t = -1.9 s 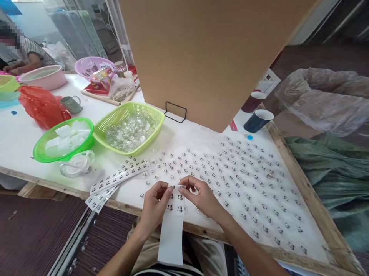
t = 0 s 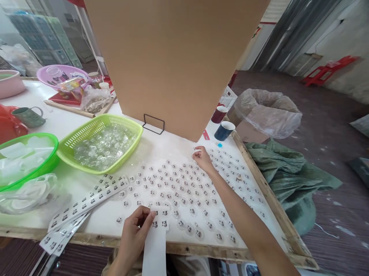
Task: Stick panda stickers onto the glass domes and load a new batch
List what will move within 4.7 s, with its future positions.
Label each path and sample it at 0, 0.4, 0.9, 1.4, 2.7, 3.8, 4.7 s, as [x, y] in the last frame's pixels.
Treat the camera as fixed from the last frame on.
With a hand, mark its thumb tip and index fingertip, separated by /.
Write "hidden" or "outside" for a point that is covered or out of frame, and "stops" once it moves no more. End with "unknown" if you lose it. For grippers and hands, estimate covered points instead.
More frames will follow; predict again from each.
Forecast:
white panda sticker strip: [156, 244] [154, 241] [153, 241] [154, 244] [149, 252] [145, 262] [142, 251]
left hand: [155, 212]/[152, 221] [152, 212]/[151, 221] [152, 212]/[150, 221] [152, 215]/[150, 224] [148, 211]/[145, 224] [151, 210]/[148, 223] [145, 212]/[147, 221]
right hand: [193, 156]/[195, 150] [191, 157]/[191, 151] [191, 159]/[188, 150] [194, 156]/[192, 150] [185, 162]/[184, 164] [152, 204]/[157, 191] [180, 159]/[183, 152]

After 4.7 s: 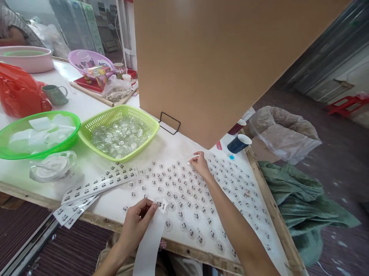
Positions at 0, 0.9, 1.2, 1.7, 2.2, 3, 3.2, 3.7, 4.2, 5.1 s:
right hand: [191, 161]/[195, 155] [190, 166]/[188, 159] [191, 165]/[188, 158] [191, 165]/[188, 158] [188, 161]/[191, 155] [193, 160]/[197, 155] [192, 159]/[196, 154] [189, 163]/[190, 156] [190, 164]/[190, 157] [183, 161]/[184, 158]

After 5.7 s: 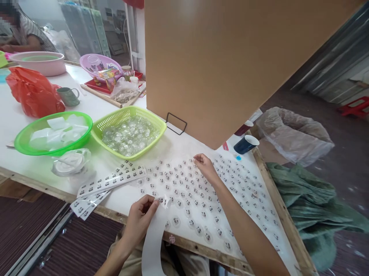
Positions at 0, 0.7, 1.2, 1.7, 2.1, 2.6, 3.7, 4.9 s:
left hand: [159, 201]/[158, 209] [163, 199]/[161, 207] [160, 194]/[160, 202] [163, 196]/[161, 204] [162, 194]/[160, 206] [165, 199]/[162, 210] [159, 198]/[155, 209] [160, 199]/[156, 211]
right hand: [192, 161]/[192, 161] [170, 201]/[171, 200] [172, 195]/[175, 204] [170, 195]/[171, 199] [174, 192]/[176, 194] [194, 167]/[200, 160] [206, 155]/[209, 151] [209, 159]/[208, 158]

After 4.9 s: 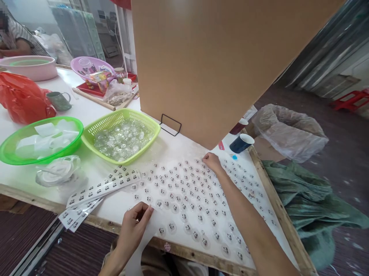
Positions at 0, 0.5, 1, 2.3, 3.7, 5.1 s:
white panda sticker strip: [138, 249] [9, 222] hidden hidden hidden hidden
white panda sticker strip: [104, 187] [104, 187] [104, 187] [113, 189] [121, 185] [157, 139]
left hand: [153, 206]/[149, 219] outside [2, 132]/outside [94, 189]/[98, 192] [91, 182]/[97, 178] [90, 181]/[87, 182]
right hand: [204, 160]/[204, 159] [203, 162]/[205, 163] [205, 172]/[206, 172] [172, 185]/[171, 186] [133, 187]/[130, 177] [198, 173]/[202, 161]

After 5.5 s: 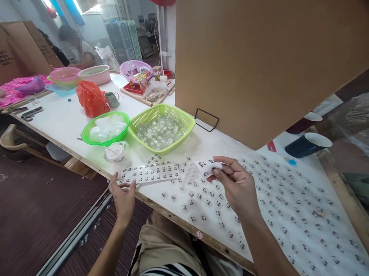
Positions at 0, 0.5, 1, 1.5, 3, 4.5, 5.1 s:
white panda sticker strip: [197, 171] [185, 194] [179, 206] [186, 208] [178, 206] [172, 203] [168, 195]
left hand: [134, 181]/[119, 173] [188, 188]/[189, 184] [183, 192]/[179, 199] [186, 191]/[180, 204] [181, 189]/[175, 202] [173, 185]/[175, 182] [169, 179]/[169, 175]
right hand: [215, 169]/[214, 160] [197, 184]/[198, 191] [193, 190]/[192, 193] [199, 187]/[200, 176] [199, 153]/[197, 144] [177, 178]/[177, 181] [173, 180]/[176, 184]

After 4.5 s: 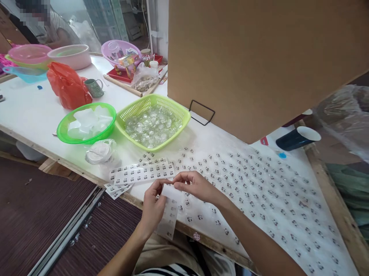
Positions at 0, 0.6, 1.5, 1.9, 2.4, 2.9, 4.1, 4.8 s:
white panda sticker strip: [168, 211] [164, 203] [164, 208] [163, 209] [164, 210] [161, 208] [158, 207] [158, 207]
left hand: [169, 190]/[171, 186] [165, 185]/[164, 177] [164, 186]/[161, 195] [164, 186]/[159, 197] [167, 188]/[167, 195] [161, 186]/[162, 195] stops
right hand: [174, 183]/[173, 185] [170, 186]/[173, 190] [173, 185]/[173, 185] [176, 183]/[178, 186] [171, 180]/[179, 170] [177, 149]/[185, 142] [181, 143]/[182, 144] [179, 146]/[179, 143]

